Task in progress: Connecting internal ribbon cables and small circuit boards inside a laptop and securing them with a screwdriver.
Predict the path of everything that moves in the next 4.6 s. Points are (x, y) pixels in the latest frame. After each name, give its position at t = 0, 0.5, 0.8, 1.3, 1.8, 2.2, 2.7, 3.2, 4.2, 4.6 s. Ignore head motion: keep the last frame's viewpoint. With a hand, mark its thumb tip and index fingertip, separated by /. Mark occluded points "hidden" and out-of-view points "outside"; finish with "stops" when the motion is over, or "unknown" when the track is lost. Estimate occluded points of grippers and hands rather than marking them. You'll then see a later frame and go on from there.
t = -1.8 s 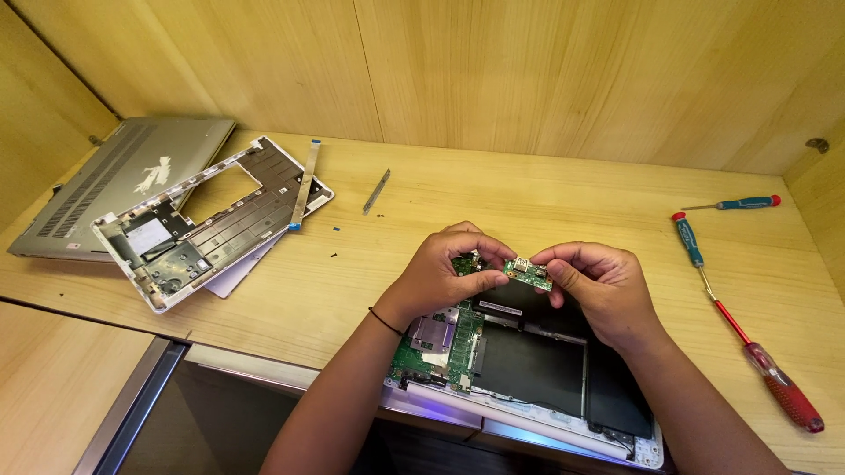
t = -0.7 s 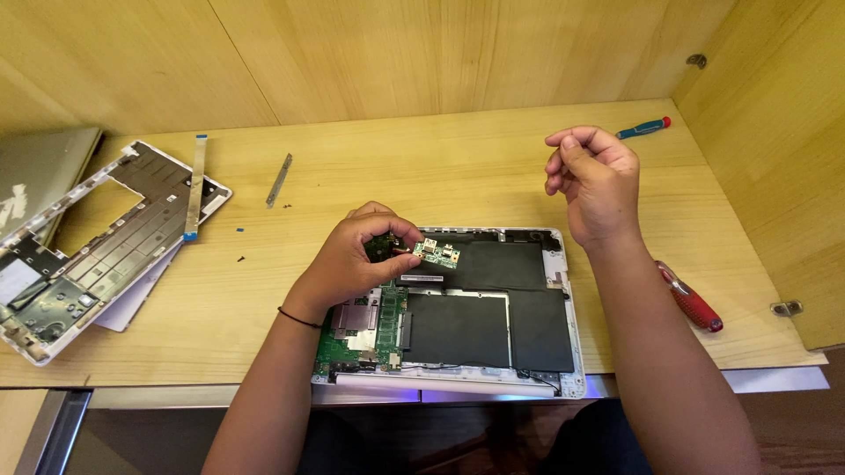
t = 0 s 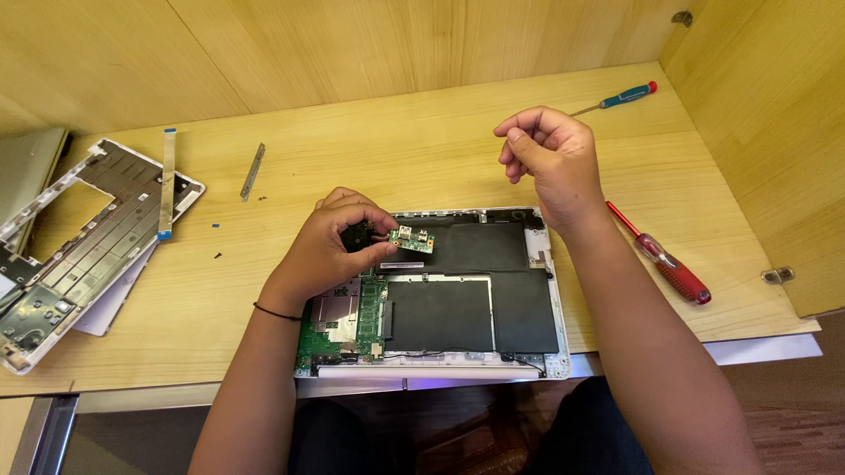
small green circuit board: (412, 240) (376, 201) (391, 213) (398, 225) (399, 224) (409, 217) (426, 231) (428, 236) (430, 247) (469, 177)
left hand: (395, 248)/(394, 230) (361, 218)/(353, 197) (374, 225)/(368, 205) (384, 235)/(376, 227) (385, 237)/(377, 231) (269, 172)/(269, 165) (311, 208)/(314, 198) (314, 216)/(320, 206) (325, 227)/(330, 229) (316, 226)/(327, 230)
right hand: (511, 131)/(502, 128) (508, 136)/(499, 130) (431, 221)/(425, 198) (421, 228)/(420, 227) (420, 226)/(423, 230) (425, 217)/(427, 219) (433, 218)/(438, 221) (437, 226)/(438, 229) (433, 274)/(406, 231) (477, 198)/(466, 151)

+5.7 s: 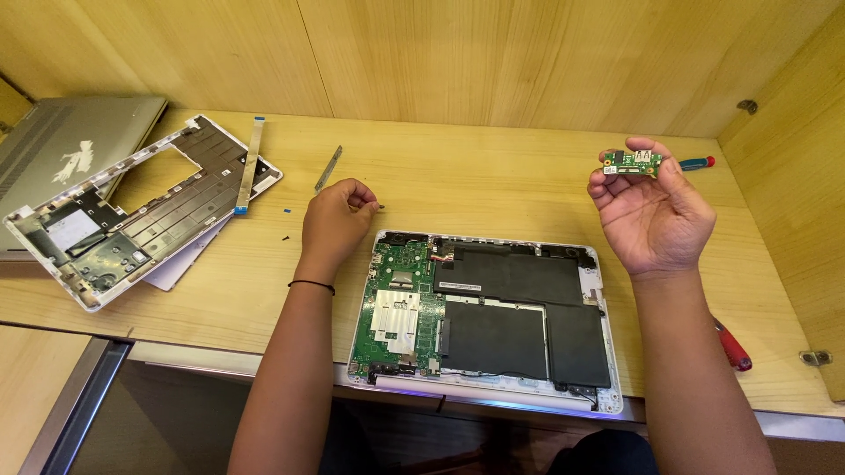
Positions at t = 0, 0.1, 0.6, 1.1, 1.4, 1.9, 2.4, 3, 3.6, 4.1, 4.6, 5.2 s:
small green circuit board: (631, 164) (632, 164) (604, 180) (595, 281) stops
large red screwdriver: (726, 340) (726, 340) (726, 340) (726, 340) (726, 340) (726, 340) (726, 340) (726, 340) (715, 304) (724, 300) (691, 271) (663, 249)
small teal screwdriver with red cap: (636, 208) (636, 208) (636, 208) (636, 208) (636, 208) (636, 208) (636, 208) (636, 208) (636, 208) (626, 216) (634, 200) (695, 223)
left hand: (373, 206)/(373, 207) (374, 207)/(373, 208) (377, 211)/(377, 208) (381, 215)/(380, 210) (381, 215)/(379, 210) (383, 215)/(379, 211) (384, 219)/(380, 213) (385, 219)/(382, 215) (378, 211)/(386, 200) (384, 204)/(389, 204) (391, 210)/(400, 206) (386, 208)/(391, 203)
right hand: (665, 164)/(638, 144) (667, 161)/(636, 146) (614, 200)/(620, 162) (580, 300)/(592, 279) (594, 299)/(589, 280) (594, 298)/(589, 266) (596, 299)/(588, 279) (615, 298)/(600, 270) (690, 307)/(683, 288) (726, 304)/(706, 277) (653, 255)/(670, 270) (628, 234)/(620, 234)

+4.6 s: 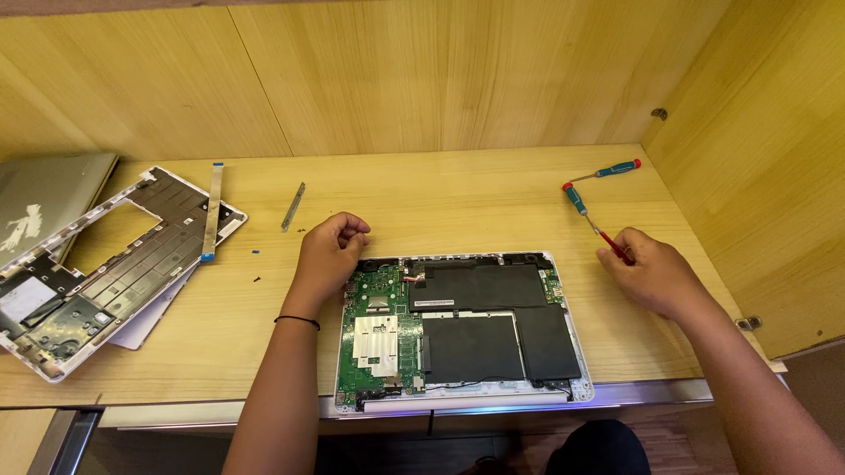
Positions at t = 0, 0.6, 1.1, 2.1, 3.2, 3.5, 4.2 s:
large red screwdriver: (630, 261) (609, 245) (613, 255) (613, 244) hidden hidden (635, 251)
small teal screwdriver with red cap: (578, 205) (631, 219) (618, 206) (593, 180) (525, 198) (491, 212) (448, 202)
left hand: (360, 238)/(368, 234) (355, 238)/(358, 232) (350, 239)/(359, 237) (301, 233)/(305, 228) (299, 234)/(299, 232) (356, 214)/(352, 198) (439, 221)/(440, 213)
right hand: (601, 252)/(617, 263) (578, 236)/(571, 236) (581, 215)/(567, 223) (559, 217)/(553, 215) (571, 217)/(573, 226) (540, 213)/(536, 222) (668, 185)/(646, 195)

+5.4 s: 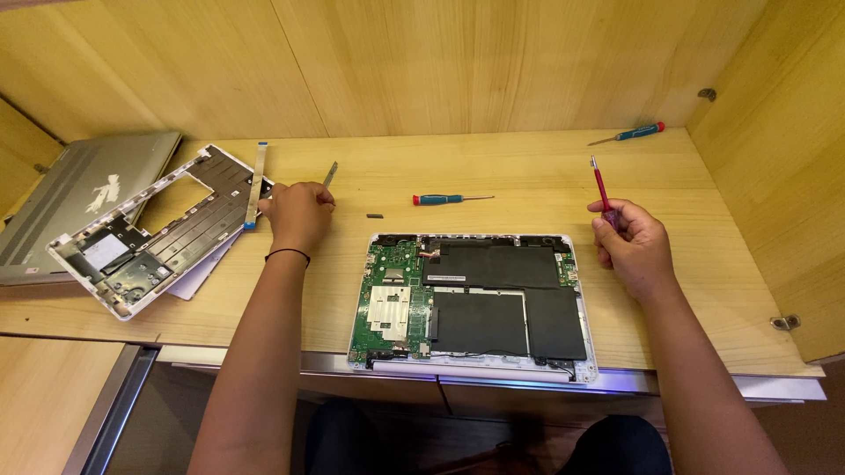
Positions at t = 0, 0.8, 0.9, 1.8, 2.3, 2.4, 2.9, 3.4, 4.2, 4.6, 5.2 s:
large red screwdriver: (609, 214) (591, 209) (597, 207) (585, 167) (561, 183) (563, 182) (578, 193) (570, 179) (539, 202) (534, 205) (521, 221)
tiny dark screw: hidden hidden hidden hidden hidden hidden hidden (409, 191) (462, 223) (462, 228) (463, 233)
left hand: (327, 209)/(331, 207) (313, 220)/(327, 211) (312, 217)/(327, 205) (311, 209)/(323, 200) (327, 209)/(340, 207) (329, 211)/(340, 212) (345, 215)/(344, 216) (407, 193)/(404, 199) (457, 222)/(452, 227) (458, 225)/(455, 230) (458, 228)/(457, 234)
right hand: (596, 222)/(591, 209) (596, 230)/(599, 204) (601, 224)/(605, 201) (608, 161)/(615, 155) (581, 165)/(589, 161) (585, 164)/(595, 158) (604, 157)/(612, 161) (580, 161)/(618, 146) (546, 198)/(598, 181) (536, 203)/(592, 187) (516, 237)/(578, 216)

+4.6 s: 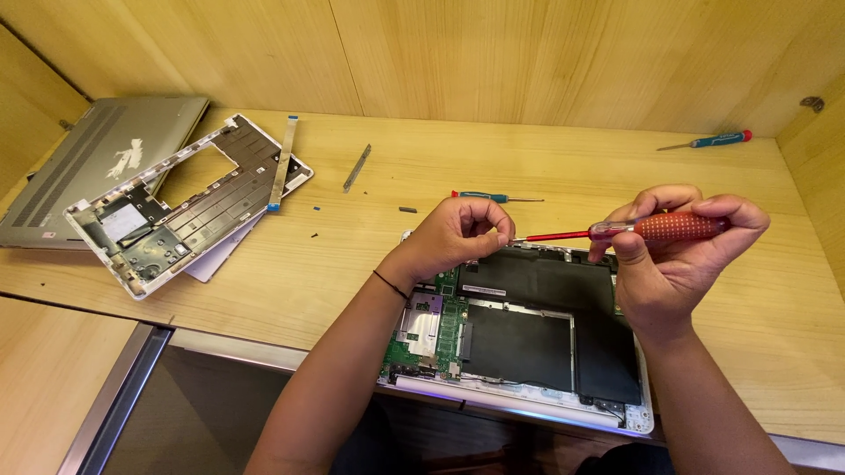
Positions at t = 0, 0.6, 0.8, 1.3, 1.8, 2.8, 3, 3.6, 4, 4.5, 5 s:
large red screwdriver: (615, 231) (600, 250) (617, 236) (727, 247) (695, 240) (699, 229) (700, 229) (727, 227) (733, 242) (772, 250) (720, 251)
tiny dark screw: (512, 240) (511, 244) (514, 234) (645, 276) (635, 274) (597, 232) (596, 234) (589, 232) (595, 233) (642, 230) (643, 278)
left hand: (508, 236)/(504, 242) (506, 238)/(504, 244) (507, 232)/(511, 230) (515, 278)/(535, 258) (507, 273)/(522, 247) (593, 237)/(595, 226) (597, 239)/(599, 222) (585, 230)/(582, 231) (591, 228)/(591, 235) (595, 221)/(603, 210) (605, 289)/(616, 285)
right hand: (620, 228)/(698, 219) (589, 268)/(681, 256) (611, 246)/(698, 226) (712, 238)/(790, 201) (680, 236)/(734, 192) (729, 210)/(793, 202) (734, 209)/(796, 202) (774, 212)/(822, 208) (770, 235)/(843, 231) (813, 239)/outside (708, 235)/(781, 205)

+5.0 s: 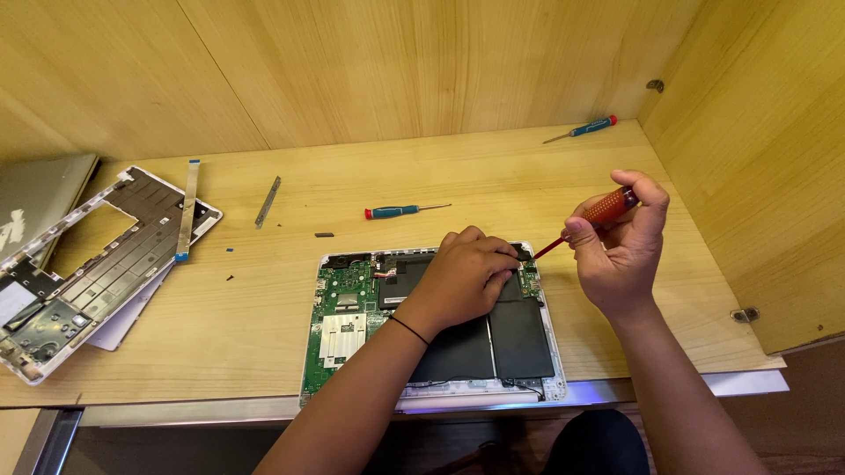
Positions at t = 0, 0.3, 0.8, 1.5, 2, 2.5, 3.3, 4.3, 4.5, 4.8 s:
large red screwdriver: (581, 226) (575, 223) (568, 225) (542, 213) (528, 216) (534, 227) (535, 222) (539, 218) (545, 220) (529, 219)
left hand: (506, 277)/(515, 271) (504, 278)/(513, 270) (504, 279)/(515, 270) (547, 239)/(543, 220) (552, 230)/(544, 220) (531, 226)/(541, 223) (534, 230)/(540, 209) (549, 237)/(542, 204) (554, 241)/(550, 214) (541, 231)/(540, 219)
right hand: (570, 214)/(616, 179) (564, 214)/(606, 178) (554, 219)/(590, 180) (536, 215)/(563, 209) (517, 206)/(560, 200) (523, 215)/(526, 193) (529, 211)/(544, 187) (541, 212)/(543, 216) (556, 202)/(556, 203) (546, 211)/(557, 207)

